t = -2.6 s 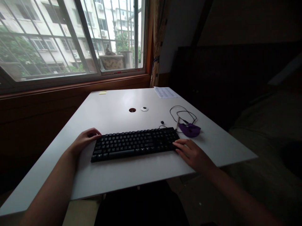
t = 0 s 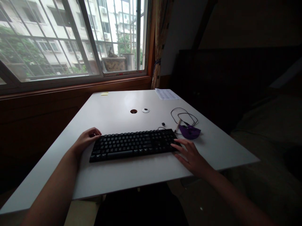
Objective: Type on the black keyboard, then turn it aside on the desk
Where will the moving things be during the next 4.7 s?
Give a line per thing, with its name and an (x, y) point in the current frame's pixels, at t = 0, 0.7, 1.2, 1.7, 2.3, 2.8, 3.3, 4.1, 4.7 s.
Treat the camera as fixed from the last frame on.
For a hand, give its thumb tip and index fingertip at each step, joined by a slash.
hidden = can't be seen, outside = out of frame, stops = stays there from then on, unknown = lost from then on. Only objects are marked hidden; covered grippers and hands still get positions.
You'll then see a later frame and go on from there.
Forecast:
small black keycap: (163, 124) (163, 124) (163, 124) (163, 124) (163, 124) (163, 124) (163, 124) (167, 126) (177, 145)
right hand: (178, 154)/(172, 145) (178, 155)/(171, 147) (178, 154)/(173, 144) (179, 154)/(173, 146) (178, 155)/(172, 147) (179, 149)/(174, 141) (168, 123)/(166, 121) (169, 127)/(168, 127) (178, 146)/(176, 146)

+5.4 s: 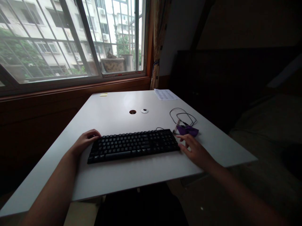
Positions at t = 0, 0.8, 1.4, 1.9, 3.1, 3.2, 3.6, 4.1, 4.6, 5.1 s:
right hand: (180, 145)/(176, 137) (175, 144)/(174, 133) (176, 144)/(176, 134) (175, 144)/(176, 134) (176, 144)/(176, 134) (176, 144)/(176, 134) (178, 144)/(177, 134) (178, 154)/(174, 144) (175, 157)/(169, 148) (170, 155)/(166, 145)

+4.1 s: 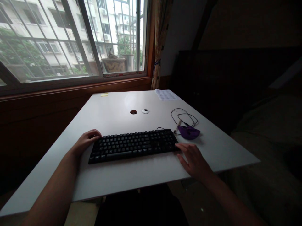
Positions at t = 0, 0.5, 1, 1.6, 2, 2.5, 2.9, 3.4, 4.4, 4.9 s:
right hand: (179, 155)/(176, 145) (176, 158)/(170, 148) (172, 156)/(167, 145) (168, 151)/(166, 142) (167, 147)/(165, 139) (165, 142)/(163, 135) (165, 139)/(162, 134) (157, 142)/(152, 137) (148, 143)/(145, 137) (145, 141)/(142, 135)

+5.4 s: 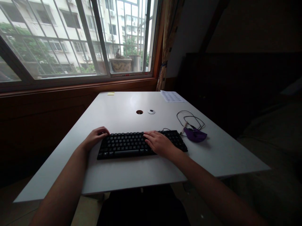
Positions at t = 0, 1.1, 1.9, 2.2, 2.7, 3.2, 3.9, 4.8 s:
black keyboard: (142, 144) (142, 144) (142, 140) (142, 140) (143, 138) (143, 135) stops
left hand: (109, 134)/(109, 135) (109, 134)/(108, 135) (108, 130)/(107, 131) (108, 130)/(107, 131) (109, 129)/(107, 128) (106, 126)/(104, 123) stops
right hand: (146, 140)/(142, 135) (152, 144)/(146, 138) (174, 149)/(177, 134) (174, 149)/(177, 134) (175, 146)/(179, 134) (178, 145)/(181, 131) (182, 139)/(182, 130) (182, 140)/(182, 130)

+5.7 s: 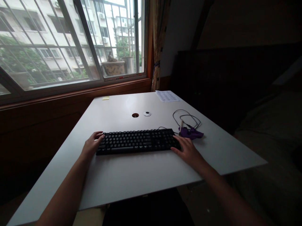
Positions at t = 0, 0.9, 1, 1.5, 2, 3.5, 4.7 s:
black keyboard: (138, 141) (139, 141) (139, 141) (148, 137) (157, 134) (167, 130) (176, 125)
right hand: (173, 147)/(173, 136) (137, 154)/(129, 139) (136, 154)/(130, 138) (137, 143)/(140, 130) (144, 136)/(151, 123) (156, 130)/(161, 117) (164, 123)/(170, 114)

